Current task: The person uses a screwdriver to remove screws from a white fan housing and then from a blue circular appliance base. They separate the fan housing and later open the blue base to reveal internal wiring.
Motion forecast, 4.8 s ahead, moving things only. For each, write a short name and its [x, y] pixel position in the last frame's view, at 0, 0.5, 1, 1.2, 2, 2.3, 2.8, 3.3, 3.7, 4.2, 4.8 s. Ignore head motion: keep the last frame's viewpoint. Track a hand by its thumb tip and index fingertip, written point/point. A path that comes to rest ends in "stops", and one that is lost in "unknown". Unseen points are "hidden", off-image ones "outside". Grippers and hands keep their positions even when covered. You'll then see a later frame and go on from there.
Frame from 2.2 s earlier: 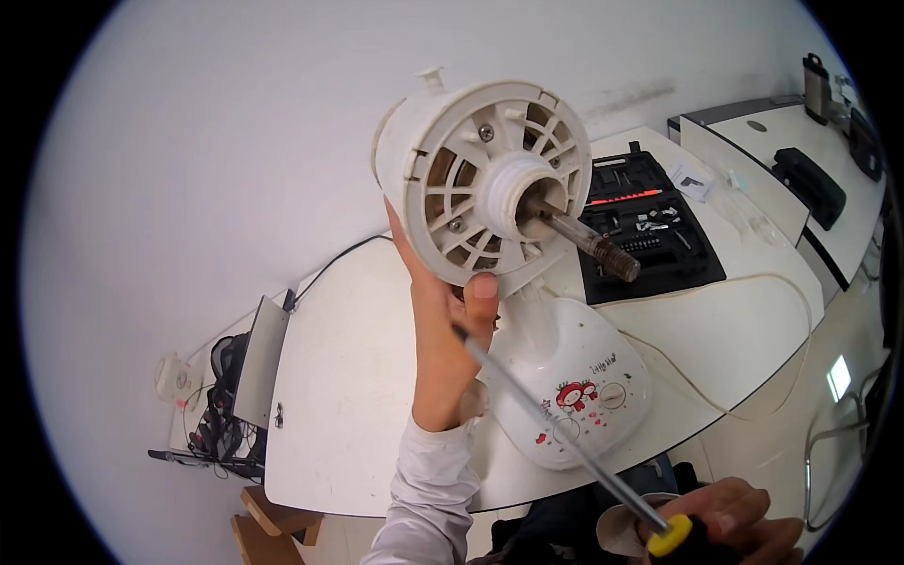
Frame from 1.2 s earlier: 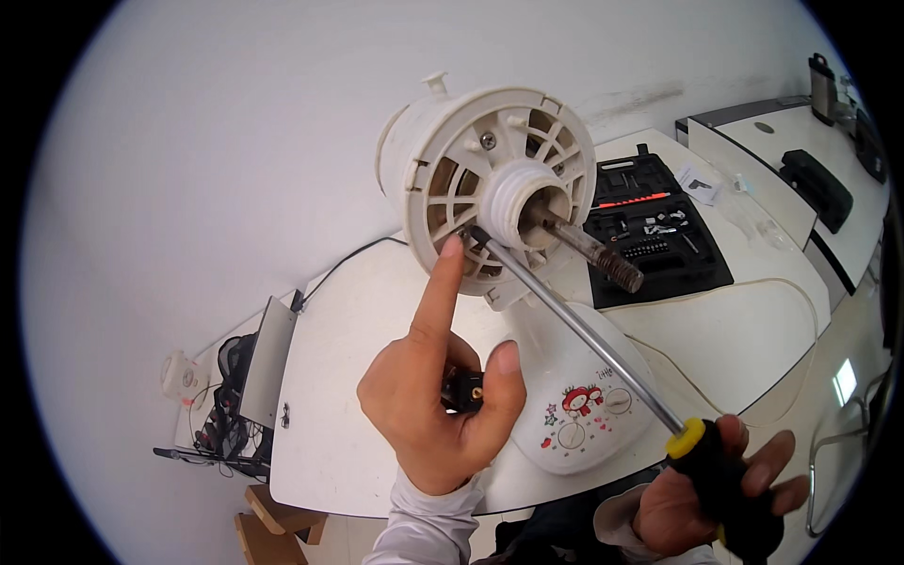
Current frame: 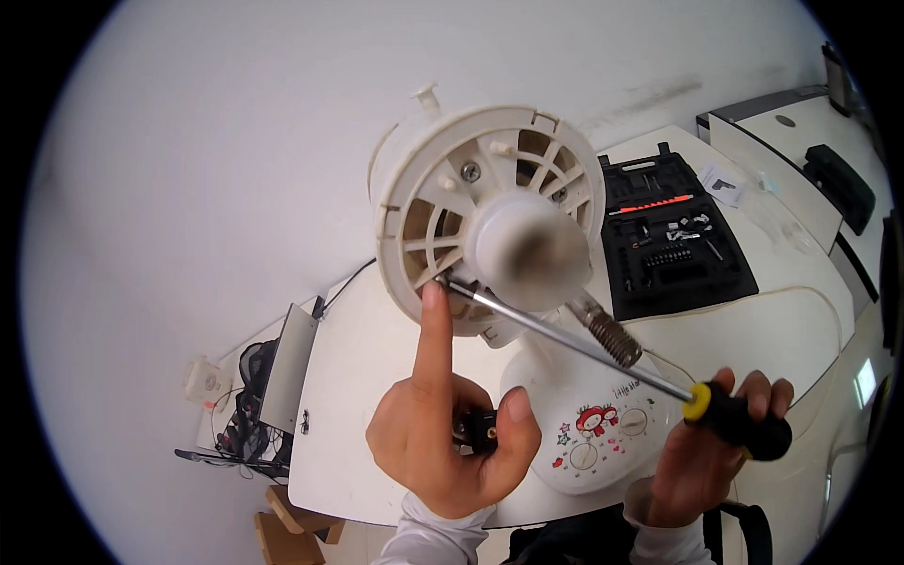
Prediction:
black and yellow screwdriver: [653, 381] [649, 411] [652, 405] [659, 399] [652, 426] [688, 426] [697, 437] [704, 431] [686, 425] [646, 444] [651, 427]
small silver screw: [441, 280] [429, 291] [447, 283] [453, 289] [431, 372] [482, 398] [485, 428] [502, 425] [465, 378] [416, 374] [427, 344]
bunch of small black and metal parts: [475, 429] [475, 430] [477, 431] [419, 437] [446, 423] [413, 428] [424, 428] [436, 427] [446, 426] [393, 464] [397, 455]
left hand: [511, 386]/[450, 321] [515, 389]/[427, 311] [506, 390]/[443, 317] [433, 392]/[380, 321] [422, 392]/[418, 339] [474, 407]/[449, 370] [497, 451]/[468, 399] [501, 468]/[495, 410] [414, 432]/[487, 363] [330, 413]/[384, 342] [348, 379]/[354, 311]
right hand: [723, 463]/[765, 406] [730, 472]/[768, 431] [730, 478]/[773, 439] [728, 484]/[774, 431] [734, 463]/[775, 408] [793, 437]/[806, 402] [807, 433]/[813, 405] [792, 453]/[816, 405] [787, 452]/[792, 432] [716, 516]/[766, 456] [736, 486]/[763, 458]

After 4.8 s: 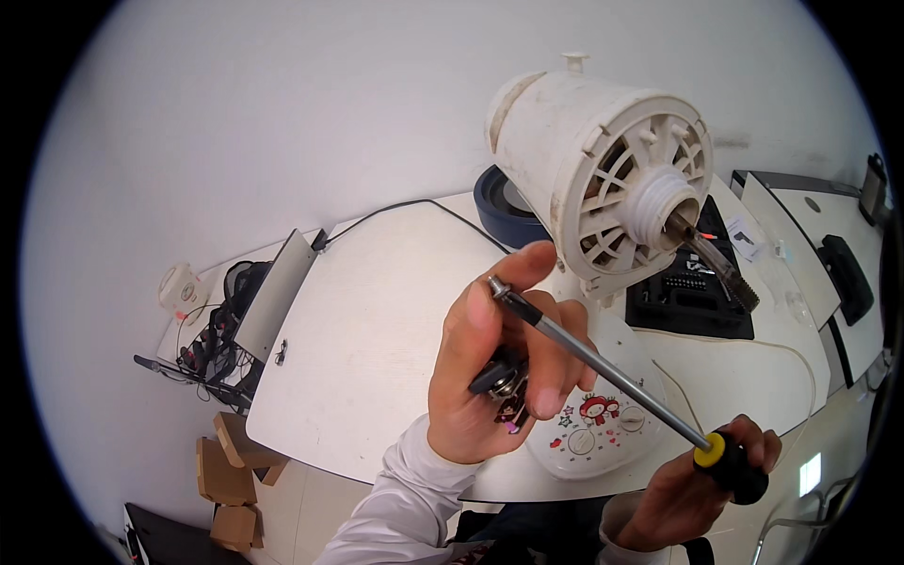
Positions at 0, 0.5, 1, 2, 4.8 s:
black and yellow screwdriver: [671, 417] [680, 422] [717, 421] [757, 392] [804, 368]
small silver screw: [497, 285] [523, 268] [604, 231] [601, 215] hidden
bunch of small black and metal parts: [503, 384] [507, 390] [484, 292] [531, 272] [544, 267]
left hand: [450, 292]/[515, 211] [440, 278]/[525, 194] [531, 241]/[477, 173] [596, 282]/[469, 134] [603, 272]/[475, 139]
right hand: [736, 482]/[759, 463] [740, 501]/[771, 465] [719, 541]/[775, 518] unknown

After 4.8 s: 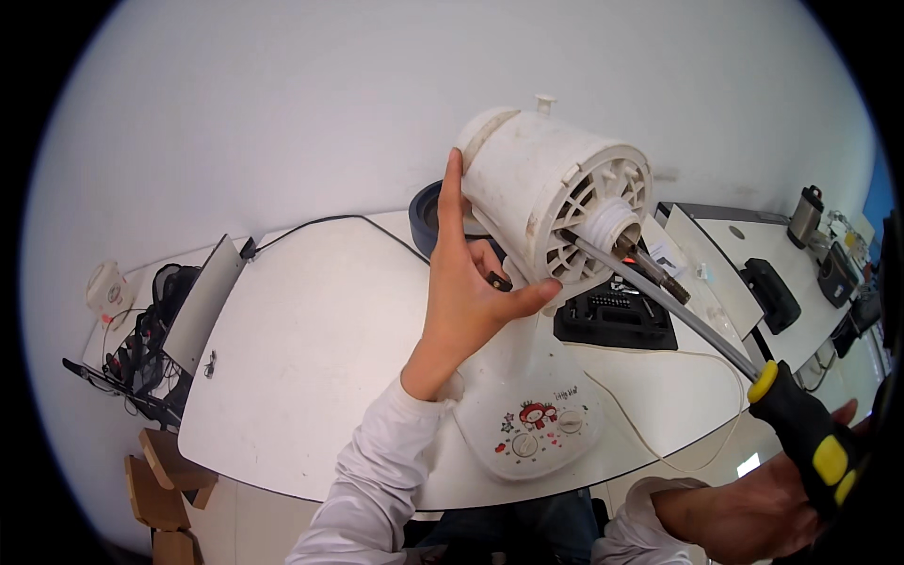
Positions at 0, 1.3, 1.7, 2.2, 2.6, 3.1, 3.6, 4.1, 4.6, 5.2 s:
black and yellow screwdriver: [734, 355] [702, 381] [701, 395] [715, 345] [718, 368] [759, 327] [749, 345] [748, 344] [741, 351] [736, 346]
left hand: [551, 286]/[442, 160] [553, 286]/[443, 163] [556, 287]/[445, 162] [554, 284]/[443, 163] [571, 282]/[449, 160] [572, 276]/[459, 163] [580, 281]/[464, 162] [582, 283]/[463, 162] [576, 285]/[456, 157] [561, 279]/[448, 155]

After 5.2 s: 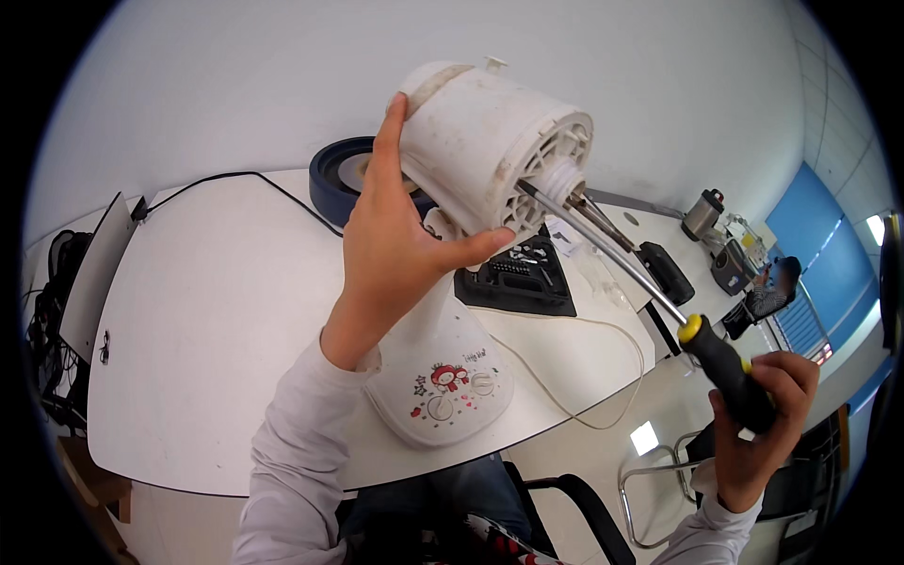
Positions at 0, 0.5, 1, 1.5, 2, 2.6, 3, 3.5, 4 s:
black and yellow screwdriver: [665, 304] [659, 309] [664, 299] [653, 300] [649, 310] [655, 306] [665, 309] [810, 378] hidden
bunch of small black and metal parts: hidden hidden hidden hidden hidden hidden hidden [341, 259] [295, 350]
left hand: [498, 233]/[396, 98] [502, 233]/[398, 100] [501, 233]/[398, 98] [508, 234]/[398, 101] [505, 235]/[394, 99] [506, 234]/[395, 99] [510, 235]/[394, 105] [355, 214]/[331, 180] [296, 330]/[288, 329]
right hand: [700, 408]/[761, 355] [693, 402]/[748, 372] [694, 408]/[758, 355] [686, 397]/[744, 347] [689, 401]/[741, 342] [732, 389]/[714, 350] [747, 398]/[722, 347] [804, 425]/[830, 371] [773, 441]/[758, 340]

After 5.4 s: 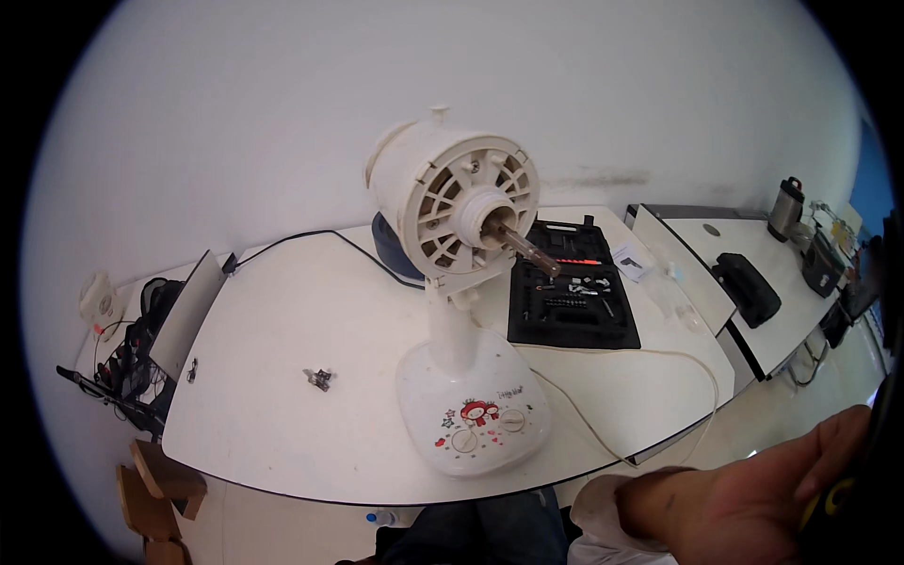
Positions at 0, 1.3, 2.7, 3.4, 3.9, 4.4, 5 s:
black smartphone: hidden hidden [458, 553] [466, 530] [493, 532] [458, 531] [456, 532]
left hand: outside outside outside/[438, 541] [441, 535]/[453, 523] [466, 503]/[498, 512] [444, 483]/[483, 490] [440, 484]/[478, 493]
right hand: [768, 528]/[843, 364] [749, 473]/[796, 398] unknown

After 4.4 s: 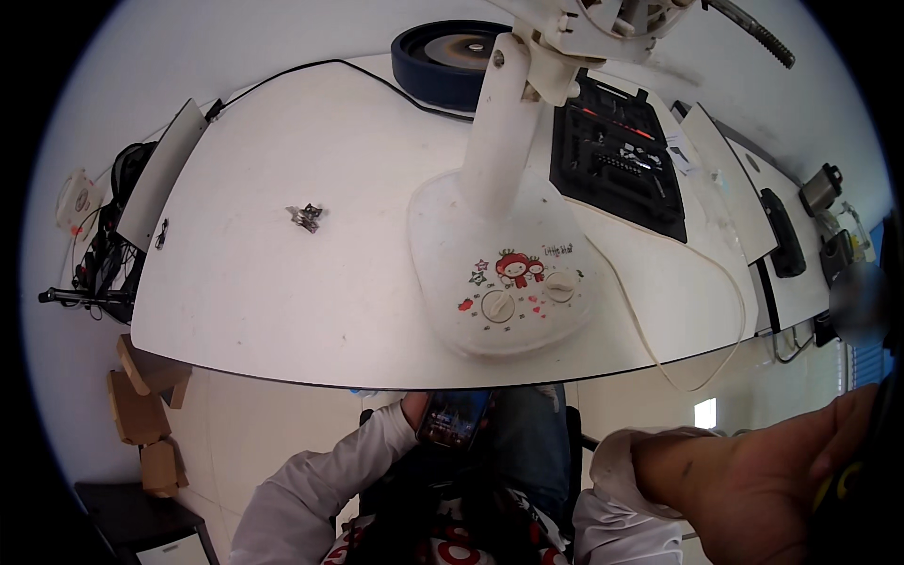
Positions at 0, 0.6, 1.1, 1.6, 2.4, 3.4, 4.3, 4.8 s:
left hand: [444, 358]/[487, 371] [439, 359]/[482, 374] [439, 358]/[483, 370] [458, 365]/[485, 377] [456, 362]/[472, 359] stops

